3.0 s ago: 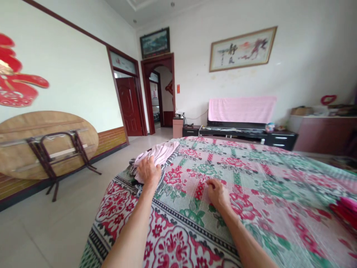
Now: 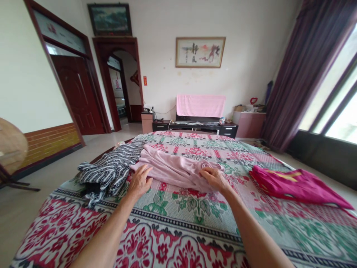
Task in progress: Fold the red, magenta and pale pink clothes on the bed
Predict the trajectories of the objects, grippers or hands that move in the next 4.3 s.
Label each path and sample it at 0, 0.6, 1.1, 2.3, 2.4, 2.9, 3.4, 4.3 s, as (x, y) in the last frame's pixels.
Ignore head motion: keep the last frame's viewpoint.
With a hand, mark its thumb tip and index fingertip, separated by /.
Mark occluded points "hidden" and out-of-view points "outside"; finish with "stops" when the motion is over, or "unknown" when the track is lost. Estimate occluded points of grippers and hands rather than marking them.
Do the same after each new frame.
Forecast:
left hand: (149, 177)/(152, 169) (151, 178)/(154, 176) (150, 179)/(152, 177) (152, 170)/(155, 167) (149, 171)/(152, 167) (187, 183)/(187, 179) (176, 174)/(178, 176) (187, 185)/(186, 187)
right hand: (200, 173)/(201, 179) (225, 172)/(224, 167) (214, 173)/(211, 172) (212, 179)/(211, 182) (209, 184)/(211, 189) (221, 171)/(220, 167) (224, 171)/(220, 170) (225, 172)/(224, 168)

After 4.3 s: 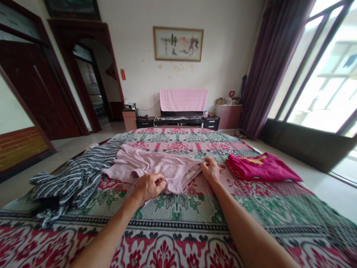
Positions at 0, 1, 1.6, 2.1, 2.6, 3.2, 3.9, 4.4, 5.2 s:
pale pink shirt: (156, 166) (155, 170) (165, 167) (169, 166) (168, 164) (167, 165) (165, 167) (168, 165) (167, 161)
left hand: (164, 182)/(164, 184) (126, 169)/(129, 168) (130, 172)/(133, 170) (130, 178)/(136, 173) (120, 168)/(124, 167) (122, 168)/(123, 164) (127, 166)/(129, 165) (119, 162)/(120, 161) (130, 147)/(132, 147)
right hand: (204, 163)/(203, 160) (173, 184)/(166, 181) (213, 160)/(210, 157) (195, 164)/(193, 166) (190, 171)/(190, 174) (197, 167)/(197, 169) (185, 180)/(185, 183) (206, 167)/(200, 167) (200, 140)/(197, 138)

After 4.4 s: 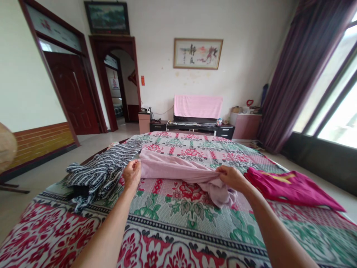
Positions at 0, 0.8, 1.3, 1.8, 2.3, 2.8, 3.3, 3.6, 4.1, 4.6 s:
pale pink shirt: (184, 170) (183, 166) (186, 159) (187, 159) (190, 169) stops
left hand: (139, 162)/(139, 161) (150, 148)/(151, 149) (153, 169)/(156, 168) (155, 171)/(158, 169) (153, 171)/(156, 165) (150, 169)/(151, 162) (149, 169)/(153, 159) (152, 167)/(156, 166) (147, 159)/(147, 157) (154, 165)/(157, 162)
right hand: (224, 177)/(217, 177) (218, 149)/(215, 147) (202, 172)/(199, 173) (193, 178)/(192, 181) (210, 185)/(212, 191) (187, 191)/(185, 188) (190, 185)/(188, 188) (190, 183)/(187, 185) (201, 167)/(200, 174) (199, 175)/(197, 175)

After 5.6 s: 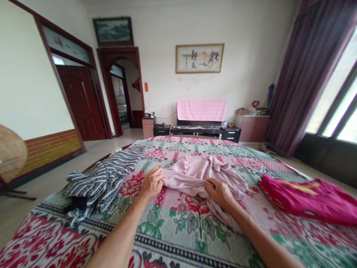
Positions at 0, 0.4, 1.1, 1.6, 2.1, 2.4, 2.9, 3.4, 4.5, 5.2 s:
pale pink shirt: (200, 176) (199, 177) (195, 179) (194, 182) (190, 193) (191, 194) (200, 186) (198, 185) (199, 185) (201, 185)
left hand: (159, 180)/(167, 177) (158, 182)/(164, 180) (150, 196)/(157, 193) (129, 190)/(132, 183) (128, 189)/(131, 184) (132, 188)/(135, 183) (136, 188)/(140, 183) (138, 188)/(142, 184) (140, 189)/(142, 186) (147, 188)/(146, 190)
right hand: (208, 185)/(204, 186) (210, 184)/(205, 186) (207, 203)/(205, 187) (212, 213)/(204, 202) (223, 197)/(218, 186) (239, 194)/(236, 193) (240, 153)/(238, 151) (219, 197)/(217, 199) (223, 211)/(221, 212) (220, 207)/(216, 211)

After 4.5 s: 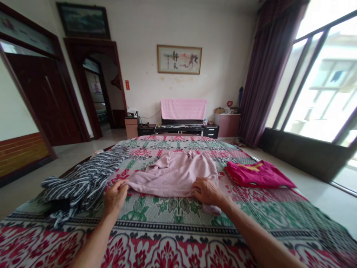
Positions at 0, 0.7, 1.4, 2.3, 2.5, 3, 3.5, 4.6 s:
left hand: (126, 185)/(128, 182) (132, 183)/(132, 185) (131, 187)/(132, 185) (126, 184)/(125, 181) (132, 187)/(132, 182) (134, 188)/(133, 180) (130, 188)/(129, 184) (119, 183)/(118, 181)
right hand: (197, 192)/(195, 193) (194, 189)/(192, 193) (196, 190)/(192, 192) (199, 187)/(195, 188) (199, 187)/(195, 187) (199, 186)/(196, 187) (198, 186)/(195, 187) (204, 182)/(201, 182)

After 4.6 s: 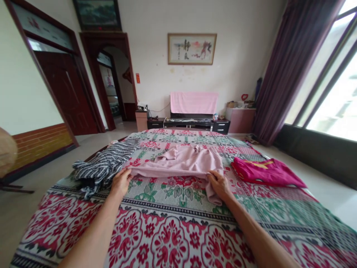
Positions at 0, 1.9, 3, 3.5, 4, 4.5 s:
pale pink shirt: (184, 163) (182, 164) (183, 165) (184, 164) (183, 161) (184, 177)
left hand: (132, 169)/(131, 168) (137, 163)/(137, 162) (143, 169)/(143, 168) (144, 169)/(145, 168) unknown
right hand: (208, 174)/(205, 174) (210, 169)/(212, 176) (210, 178)/(211, 179) (210, 179)/(211, 177) (219, 163)/(216, 163) (233, 187)/(230, 189)

